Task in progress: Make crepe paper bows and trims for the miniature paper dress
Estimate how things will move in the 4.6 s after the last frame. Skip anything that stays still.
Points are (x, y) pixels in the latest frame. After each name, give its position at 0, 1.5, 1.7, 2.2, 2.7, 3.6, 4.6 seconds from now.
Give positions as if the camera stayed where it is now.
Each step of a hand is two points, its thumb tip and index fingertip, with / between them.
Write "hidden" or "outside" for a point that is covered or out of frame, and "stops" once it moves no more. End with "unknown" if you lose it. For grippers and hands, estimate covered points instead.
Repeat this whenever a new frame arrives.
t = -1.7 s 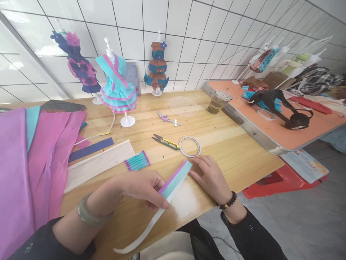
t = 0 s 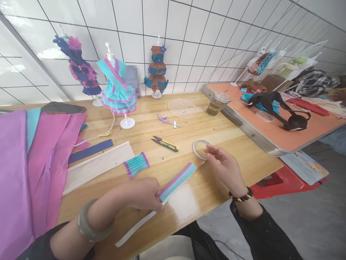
flat turquoise paper strip with purple edge: (177, 182) (177, 183) (176, 182) (176, 181) (176, 181) (176, 181) (186, 181)
yellow and black thread snips: (165, 144) (230, 183) (230, 180) (211, 194) (178, 224) (172, 220) (181, 213)
white tape backing strip: (139, 225) (166, 207) (166, 207) (166, 207) (154, 215) (145, 230) (171, 213)
left hand: (158, 207)/(147, 207) (195, 166)/(192, 170) (192, 164)/(192, 167) (160, 190)/(150, 198) (127, 228)/(127, 230) unknown
right hand: (208, 154)/(206, 148) (222, 181)/(231, 193) (222, 181)/(232, 195) (208, 194)/(201, 190) (182, 217)/(170, 210) (176, 218)/(161, 213) (168, 212)/(167, 216)

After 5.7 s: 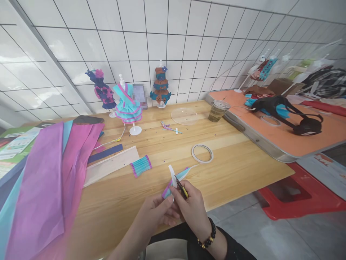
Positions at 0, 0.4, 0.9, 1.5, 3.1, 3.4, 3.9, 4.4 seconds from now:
flat turquoise paper strip with purple edge: (172, 185) (172, 186) (171, 188) (175, 186) (169, 188) (169, 187) (167, 184) (165, 182)
yellow and black thread snips: (182, 188) (186, 185) (186, 183) (203, 167) hidden (202, 181) (205, 179) (210, 167)
white tape backing strip: (173, 177) (177, 174) (178, 173) (196, 159) (225, 168) stops
left hand: (177, 196)/(180, 206) (175, 200)/(177, 209) (176, 205)/(177, 210) (173, 204)/(167, 215) (167, 208)/(161, 218) (165, 204)/(163, 211) (162, 199)/(164, 197) (156, 196)/(160, 192)
right hand: (173, 188)/(175, 194) (176, 185)/(178, 190) (176, 183)/(178, 188) (193, 168)/(196, 173) unknown

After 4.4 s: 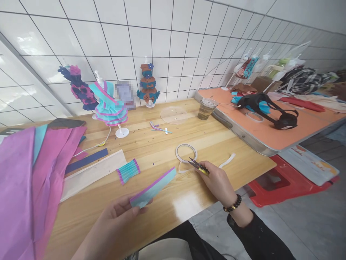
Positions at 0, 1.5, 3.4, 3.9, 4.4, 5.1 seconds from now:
flat turquoise paper strip with purple edge: (154, 188) (137, 182) (94, 189) (115, 210) (142, 195) (159, 147)
yellow and black thread snips: (200, 167) (170, 186) hidden (159, 198) stops
left hand: (142, 206)/(148, 200) (122, 194)/(131, 186) (77, 209)/(74, 213) (95, 234)/(120, 211) (117, 218)/(132, 204) (116, 189)/(126, 178)
right hand: (200, 170)/(198, 167) (171, 172)/(163, 180) unknown

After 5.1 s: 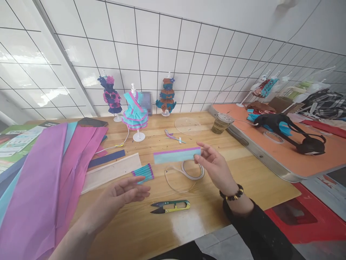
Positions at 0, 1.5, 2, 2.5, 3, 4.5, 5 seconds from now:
flat turquoise paper strip with purple edge: (177, 155) (180, 152) (180, 150) (181, 149) (182, 151) stops
left hand: (138, 189)/(145, 180) (148, 181)/(152, 174) (167, 163)/(172, 164) (163, 163)/(169, 163) (161, 162)/(169, 160) (162, 158)/(164, 156) (160, 159)/(169, 147)
right hand: (196, 156)/(197, 144) (194, 150)/(194, 148) (194, 150)/(193, 146) (194, 148)/(197, 143) (200, 141)/(199, 141) (194, 141)/(192, 141) (193, 142)/(191, 141)

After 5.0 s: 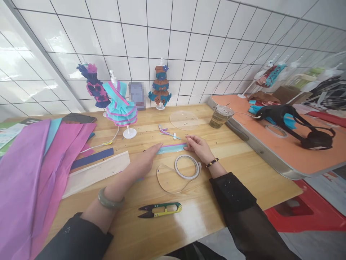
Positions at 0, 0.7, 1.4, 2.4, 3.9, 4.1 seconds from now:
yellow and black thread snips: (161, 210) (161, 210) (161, 210) (161, 210) (195, 204) (189, 205)
white tape backing strip: (171, 192) (171, 192) (171, 192) (168, 204) (161, 224) (160, 225)
left hand: (151, 157)/(162, 144) (150, 158)/(159, 143) (152, 153)/(154, 138) (148, 178)/(149, 165) (159, 189)/(159, 196) (160, 191)/(158, 198)
right hand: (188, 139)/(186, 138) (191, 136)/(191, 138) (198, 135)/(198, 136) (183, 183)/(180, 180) (204, 210)/(197, 205) (187, 199)/(183, 211)

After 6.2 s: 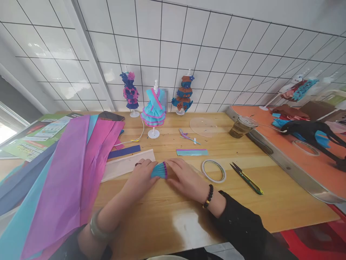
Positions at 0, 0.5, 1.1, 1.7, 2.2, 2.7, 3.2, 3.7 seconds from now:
white double-sided tape roll: (214, 171) (214, 171) (214, 171) (214, 171) (214, 171) (214, 171) (214, 171) (206, 166)
pleated turquoise paper with purple ends: (159, 170) (159, 168) (158, 171) (161, 169) (162, 170) (162, 173) (162, 166) (164, 163)
left hand: (157, 175)/(160, 166) (157, 173)/(160, 170) (156, 173)/(159, 172) (155, 172)/(161, 170) (153, 169)/(160, 167) (160, 175)/(165, 176) (158, 169)/(160, 172) (161, 168)/(163, 169)
right hand: (170, 179)/(164, 163) (163, 173)/(157, 161) (165, 172)/(156, 158) (168, 173)/(160, 156) (171, 174)/(162, 155) (168, 176)/(159, 159) (192, 165)/(192, 161) (192, 171)/(190, 174)

